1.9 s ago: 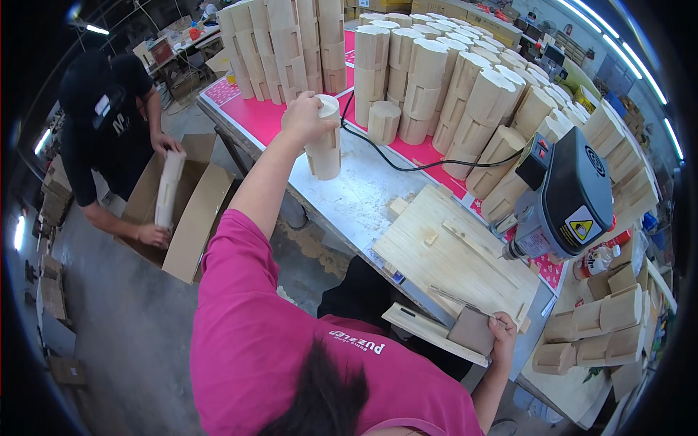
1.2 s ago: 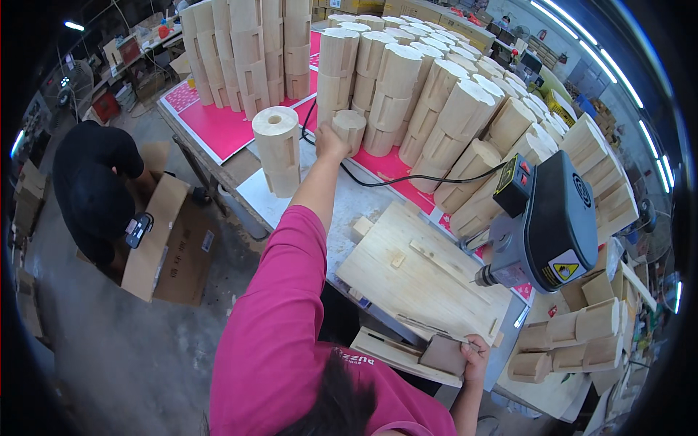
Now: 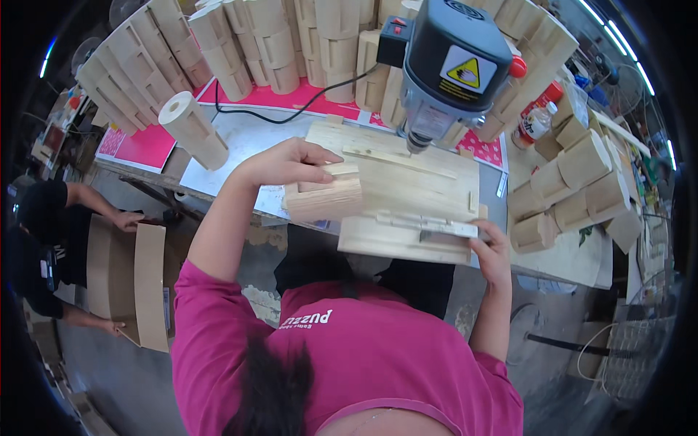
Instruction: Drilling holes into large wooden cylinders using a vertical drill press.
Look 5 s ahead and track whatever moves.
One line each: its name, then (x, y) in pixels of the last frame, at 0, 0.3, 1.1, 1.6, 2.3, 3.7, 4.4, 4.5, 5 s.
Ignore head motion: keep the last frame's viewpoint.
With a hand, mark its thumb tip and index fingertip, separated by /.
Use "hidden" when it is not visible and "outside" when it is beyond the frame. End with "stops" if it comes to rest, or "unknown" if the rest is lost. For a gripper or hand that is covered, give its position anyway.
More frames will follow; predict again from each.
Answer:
grooved wooden cylinder: (325, 193) (343, 199) (383, 212) (404, 174) (388, 174) (403, 179) (411, 180) stops
wooden drilling jig with metal guide: (414, 234) (419, 220) (423, 224) (433, 188) (423, 188) (436, 193) (443, 192) stops
drill press feed lever with red knob: (517, 68) (517, 68) (517, 68) (517, 68) (517, 68) (533, 80) (482, 183) (470, 186) (524, 69)
left hand: (330, 174)/(340, 152) (351, 187)/(362, 173) (349, 205)/(343, 188) (377, 200)/(374, 169) (363, 196)/(364, 174) (375, 200)/(376, 174) (383, 201)/(384, 176) stops
right hand: (470, 245)/(469, 231) (465, 226)/(467, 212) (443, 235)/(463, 214) (455, 203)/(469, 200) (482, 180)/(493, 173) (519, 73)/(520, 85) (471, 179)/(468, 179) (460, 181)/(457, 177) (517, 59)/(519, 59)

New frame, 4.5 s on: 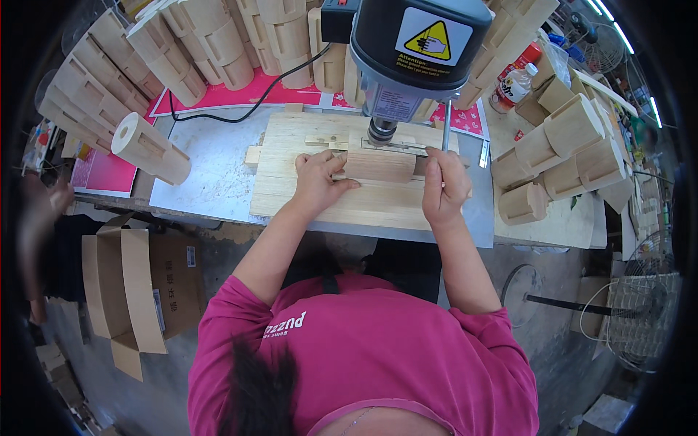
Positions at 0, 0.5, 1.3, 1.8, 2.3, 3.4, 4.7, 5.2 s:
grooved wooden cylinder: (381, 160) (380, 160) (258, 204) (303, 220) (322, 215) (360, 157) (356, 159) (382, 161)
wooden drilling jig with metal guide: (416, 169) (417, 172) (395, 268) (397, 236) (398, 230) (398, 167) (396, 169) (417, 171)
drill press feed lever with red knob: (444, 166) (494, 27) (499, 32) (499, 32) (499, 32) (499, 32) (444, 164) (493, 22)
left hand: (354, 188)/(350, 161) (355, 187)/(349, 161) (235, 188)/(235, 194) (277, 195)/(273, 215) (301, 187)/(300, 205) (338, 186)/(332, 152) (330, 187)/(329, 158) (355, 187)/(352, 160)
right hand: (433, 160)/(429, 156) (485, 16)/(487, 17) (424, 239)/(423, 235) (442, 240)/(446, 219) (442, 233)/(444, 215) (413, 162)/(419, 146) (429, 160)/(428, 152) (485, 7)/(486, 25)

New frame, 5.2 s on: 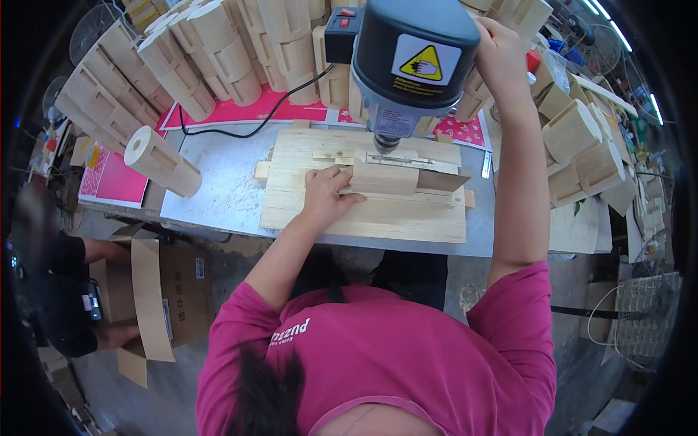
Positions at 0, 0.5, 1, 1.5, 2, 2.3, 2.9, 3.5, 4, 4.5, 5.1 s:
grooved wooden cylinder: (385, 175) (385, 176) (384, 175) (388, 174) (292, 214) (275, 222) (345, 230) (384, 181) (362, 172) stops
wooden drilling jig with metal guide: (420, 184) (421, 185) (419, 183) (423, 185) (418, 258) (405, 278) (399, 239) (419, 194) (397, 182) stops
drill press feed lever with red knob: (485, 35) (476, 159) (452, 191) (489, 45) (489, 45) (489, 45) (489, 45) (489, 45) (489, 45) (489, 45) (470, 169)
left hand: (360, 201)/(356, 175) (359, 202)/(355, 174) (360, 201)/(354, 182) (368, 200)/(361, 175) (273, 219)/(264, 215) (244, 197)/(250, 213) (317, 206)/(316, 218) (357, 211)/(349, 177) (339, 201)/(332, 174) stops
right hand: (477, 21)/(480, 38) (467, 149)/(466, 146) (438, 170)/(441, 165) (462, 92)/(462, 82) (450, 236)/(450, 230) (435, 258)/(439, 253) (435, 235)/(436, 218) (435, 195)/(443, 176) (416, 176)/(420, 157) (501, 46)/(504, 27) (459, 156)/(458, 155)

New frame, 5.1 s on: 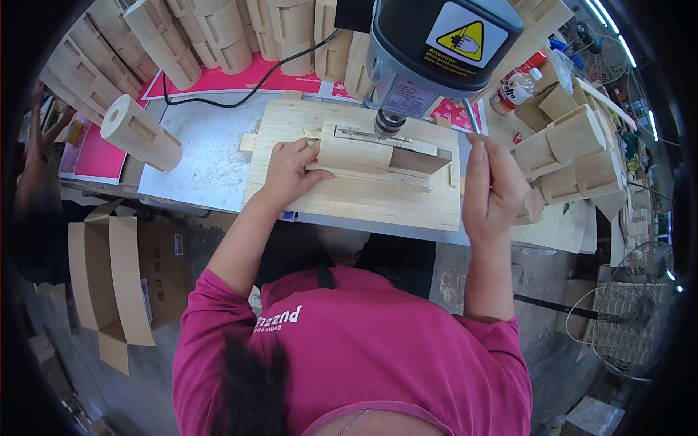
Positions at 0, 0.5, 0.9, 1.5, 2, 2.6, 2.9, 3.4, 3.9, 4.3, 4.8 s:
grooved wooden cylinder: (356, 150) (355, 151) (381, 152) (379, 155) (378, 152) (356, 183) (251, 208) (272, 183) (100, 109) (102, 102) (107, 99)
wooden drilling jig with metal guide: (395, 165) (393, 164) (418, 166) (416, 167) (416, 167) (402, 201) (391, 263) (400, 237) (396, 242) (397, 242) (408, 239)
drill press feed lever with red knob: (484, 158) (466, 166) (514, 28) (453, 171) (530, 52) (519, 34) stops
left hand: (328, 178)/(326, 147) (328, 178)/(326, 147) (353, 179)/(349, 146) (351, 180)/(347, 148) (351, 180)/(346, 148) (326, 200)/(320, 180) (229, 191)/(233, 195) (241, 206)/(236, 192) (110, 115)/(93, 100) (107, 88)/(93, 90) (96, 90)/(83, 90)
right hand: (473, 143)/(472, 141) (455, 148)/(456, 144) (507, 7)/(505, 23) (440, 158)/(439, 152) (505, 34)/(507, 38) (434, 195)/(437, 179) (423, 233)/(423, 229) (459, 243)/(464, 224) (452, 246)/(457, 227) (450, 248)/(456, 229) (462, 249)/(468, 230)

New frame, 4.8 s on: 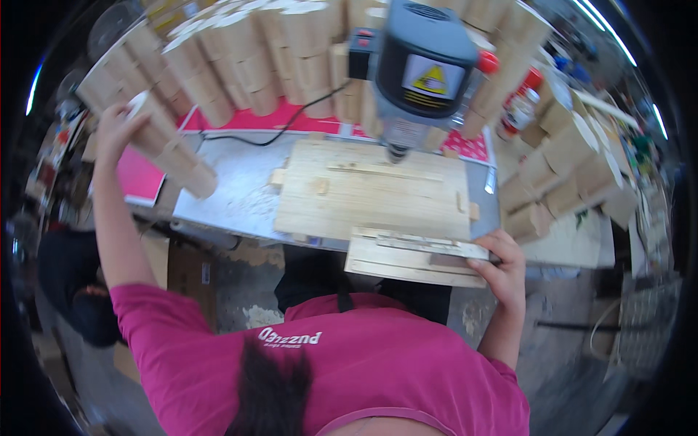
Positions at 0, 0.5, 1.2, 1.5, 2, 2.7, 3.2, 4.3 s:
grooved wooden cylinder: (306, 31) (306, 31) (305, 28) (306, 30) (290, 160) (330, 219) (331, 221) (360, 214)
wooden drilling jig with metal guide: (419, 257) (427, 253) (409, 240) (414, 255) (399, 227) (403, 228) stops
left hand: (138, 116)/(125, 113) (175, 100)/(159, 84) (305, 45)/(276, 29) (308, 39)/(284, 26) (264, 143)/(279, 131) (332, 216)/(334, 202) (331, 217)/(335, 205) (331, 200)/(319, 167)
right hand: (469, 263)/(473, 245) (474, 260)/(478, 245) (460, 247)/(464, 235) (463, 263)/(466, 251) (450, 233)/(452, 219) (441, 226)/(441, 211) (442, 224)/(441, 210) (444, 225)/(451, 204)

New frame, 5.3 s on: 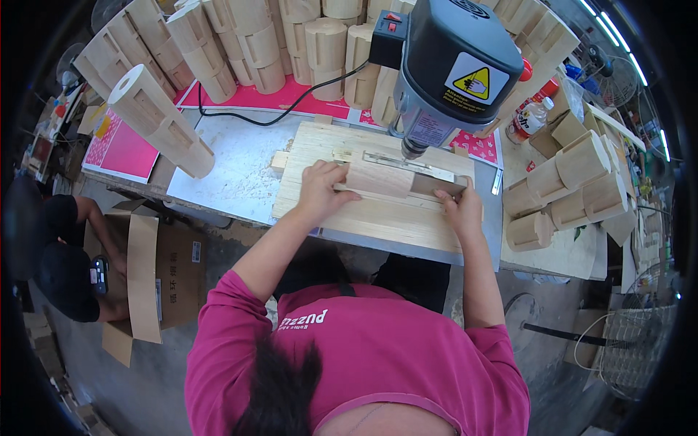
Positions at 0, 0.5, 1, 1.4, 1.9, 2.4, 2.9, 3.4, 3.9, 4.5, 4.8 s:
grooved wooden cylinder: (381, 174) (376, 175) (377, 176) (376, 176) (398, 178) (401, 179) (401, 180) (401, 178) (353, 207) (324, 221) (340, 224)
wooden drilling jig with metal guide: (414, 187) (411, 189) (412, 189) (412, 188) (432, 192) (433, 193) (433, 191) (436, 191) (420, 247) (405, 244) (404, 243)
drill press feed lever with red knob: (525, 71) (525, 71) (535, 114) (463, 190) (529, 72) (516, 162) (465, 189) (518, 68) stops
left hand: (355, 198)/(353, 168) (351, 198)/(355, 171) (351, 198)/(354, 172) (351, 197)/(355, 172) (367, 201)/(366, 177) (374, 202)/(373, 176) (374, 203)/(373, 176) (380, 198)/(375, 176) (328, 218)/(322, 203) (306, 198)/(303, 213) (319, 199)/(316, 213)
right hand: (437, 193)/(456, 181) (487, 156)/(493, 135) (516, 87)/(516, 104) (453, 183)/(452, 177) (514, 60)/(514, 69) (505, 138)/(500, 146) (456, 182)/(456, 172) (498, 71)/(495, 72) (460, 234)/(460, 226) (451, 247)/(455, 232) (449, 248)/(453, 233)

